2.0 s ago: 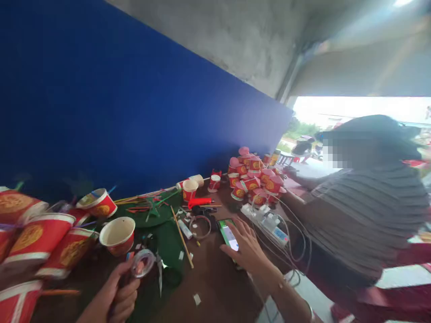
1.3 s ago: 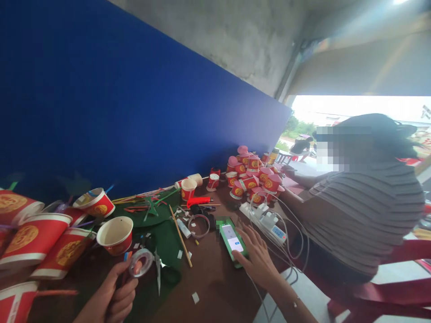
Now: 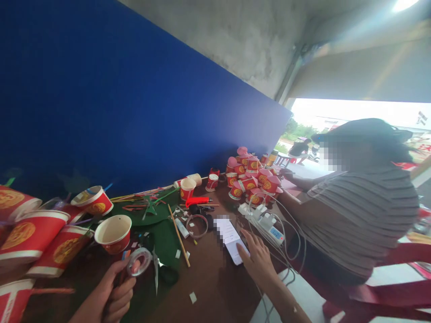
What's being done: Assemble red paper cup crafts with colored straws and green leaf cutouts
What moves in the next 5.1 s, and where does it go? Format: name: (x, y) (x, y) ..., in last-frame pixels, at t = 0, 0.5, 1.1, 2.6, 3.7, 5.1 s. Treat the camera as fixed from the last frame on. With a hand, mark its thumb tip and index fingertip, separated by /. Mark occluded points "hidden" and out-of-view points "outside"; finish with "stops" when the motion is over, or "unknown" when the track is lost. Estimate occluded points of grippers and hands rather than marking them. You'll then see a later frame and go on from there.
roll of clear tape: (139, 262) (139, 262) (138, 262) hidden (136, 248) (103, 249)
bunch of blue and orange straws: (123, 263) (122, 262) (123, 261) hidden (116, 252) (63, 255)
right hand: (241, 245)/(239, 231) (236, 231)/(228, 220) (237, 236)/(229, 223) (239, 248)/(228, 232) (141, 235)/(137, 248) (113, 253)/(102, 253)

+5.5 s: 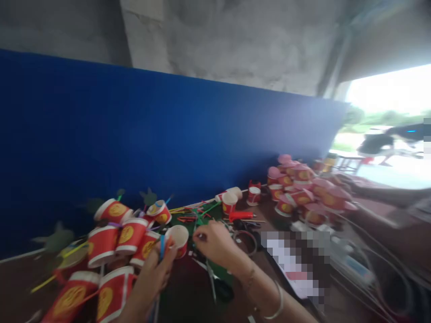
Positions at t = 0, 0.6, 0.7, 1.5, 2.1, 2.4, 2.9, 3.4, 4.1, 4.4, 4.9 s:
roll of clear tape: (200, 242) (189, 251) (189, 249) (189, 252) (191, 250) stops
bunch of blue and orange straws: (162, 250) (181, 257) (180, 257) (177, 254) (179, 255) (179, 256) (178, 254) (178, 253) (180, 255) (179, 253) (180, 252)
left hand: (181, 245)/(176, 248) (190, 256)/(190, 271) (188, 253)/(188, 270) (185, 247)/(193, 251) (189, 253)/(194, 252) (187, 255)/(194, 250) (185, 252)/(193, 252) (185, 251)/(192, 244) (188, 251)/(196, 249) stops
right hand: (196, 239)/(191, 244) (184, 238)/(183, 242) (186, 236)/(185, 242) (184, 252)/(184, 259) (182, 252)/(184, 258) (182, 251)/(185, 257) (185, 250)/(186, 260) (185, 250)/(186, 256) (182, 251)/(187, 259) (183, 253)/(184, 257) (187, 250)/(187, 258)

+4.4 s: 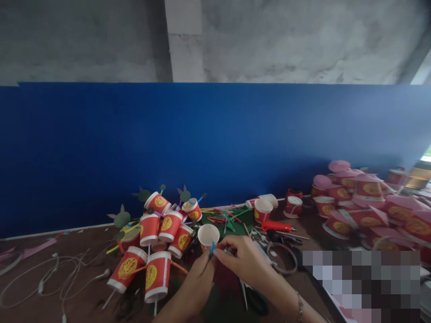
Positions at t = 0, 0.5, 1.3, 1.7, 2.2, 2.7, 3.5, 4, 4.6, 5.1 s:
roll of clear tape: (226, 251) (226, 251) (226, 255) (224, 239) (222, 236) (226, 243) (225, 250) (225, 249) (225, 250) (221, 251)
left hand: (220, 249)/(226, 251) (221, 248)/(226, 253) (222, 250)/(224, 267) (216, 244)/(214, 260) (222, 249)/(223, 264) (217, 244)/(217, 256) (217, 255)/(219, 258) (214, 264)/(217, 255) (212, 258)/(217, 249) (205, 246)/(210, 244)
right hand: (217, 252)/(217, 256) (220, 250)/(219, 257) (220, 252)/(218, 262) (219, 236)/(220, 235) (215, 242)/(219, 228) (222, 231)/(222, 240) (214, 251)/(215, 262) (213, 248)/(217, 261) (214, 246)/(218, 256) (217, 255)/(212, 254)

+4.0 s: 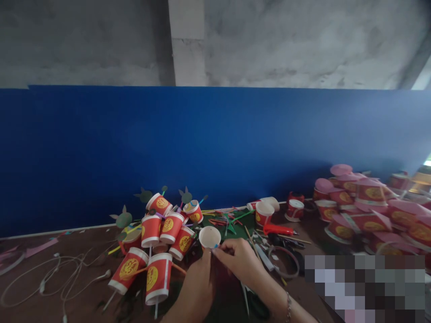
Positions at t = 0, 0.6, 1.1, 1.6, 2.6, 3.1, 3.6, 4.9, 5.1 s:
roll of clear tape: (226, 251) (227, 252) (223, 253) (220, 252) (220, 252) (217, 250) (223, 255) (220, 248) (220, 249)
bunch of blue and orange straws: (214, 249) (214, 249) (211, 246) (209, 244) (209, 244) (206, 240) (214, 248) (225, 269) (226, 269)
left hand: (215, 266)/(218, 257) (214, 260)/(219, 251) (206, 247)/(212, 246) (208, 243)/(214, 251) (210, 242)/(213, 255) (206, 239)/(211, 248) (214, 241)/(212, 262) (230, 265)/(225, 291) (234, 271)/(225, 288)
right hand: (215, 250)/(218, 263) (216, 249)/(219, 259) (219, 257)/(214, 257) (219, 258)/(210, 247) (219, 256)/(211, 252) (220, 258)/(211, 239) (225, 260)/(216, 256) (220, 244)/(212, 234) (218, 247)/(211, 235)

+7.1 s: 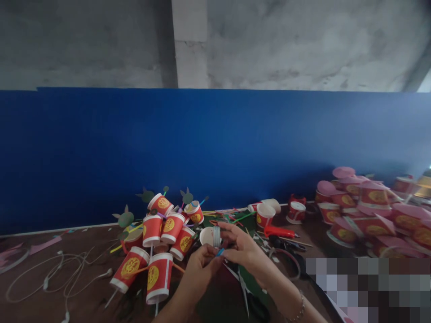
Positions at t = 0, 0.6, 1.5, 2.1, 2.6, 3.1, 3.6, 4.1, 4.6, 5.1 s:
roll of clear tape: (215, 237) (215, 237) (217, 241) (217, 246) (230, 246) (234, 247) (240, 255) (236, 258) (241, 246) (233, 246)
bunch of blue and orange straws: (218, 255) (217, 254) (220, 257) (201, 259) (202, 255) (203, 258) (194, 251) (171, 255) (225, 286) (227, 289)
left hand: (226, 254)/(221, 258) (224, 254)/(217, 259) (228, 261)/(220, 263) (213, 245)/(207, 254) (213, 243)/(208, 247) (214, 243)/(212, 249) (206, 242)/(210, 239) (201, 253)/(211, 245) (223, 295)/(226, 295) (237, 285)/(231, 292)
right hand: (222, 253)/(216, 224) (221, 254)/(216, 223) (228, 248)/(215, 227) (224, 254)/(210, 239) (233, 249)/(220, 240) (225, 244)/(222, 248) (228, 242)/(230, 252) (223, 243)/(225, 257) (233, 243)/(231, 238) (226, 239)/(225, 231)

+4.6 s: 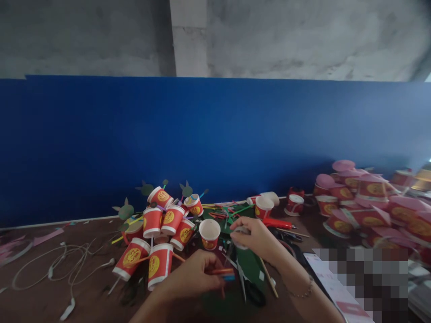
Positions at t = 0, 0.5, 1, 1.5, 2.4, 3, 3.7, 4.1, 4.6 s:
roll of clear tape: (240, 237) (232, 237) (227, 238) (225, 242) (227, 243) (225, 243) (219, 242) (220, 237) (223, 239)
bunch of blue and orange straws: (224, 275) (226, 277) (217, 254) (207, 239) (201, 244) (202, 238) (210, 239) (210, 236) (202, 231)
left hand: (222, 283)/(225, 283) (235, 273)/(230, 279) (220, 257)/(220, 259) (211, 233)/(213, 241) (210, 230)/(211, 235) (206, 227)/(207, 237) (208, 240)/(213, 240) (208, 233)/(209, 247) (204, 225)/(203, 239)
right hand: (232, 234)/(231, 230) (225, 230)/(225, 223) (221, 239)/(219, 228) (222, 242)/(218, 234) (230, 246)/(221, 237) (227, 246)/(220, 236) (220, 248)/(214, 236) (220, 239)/(216, 229) (224, 244)/(217, 232)

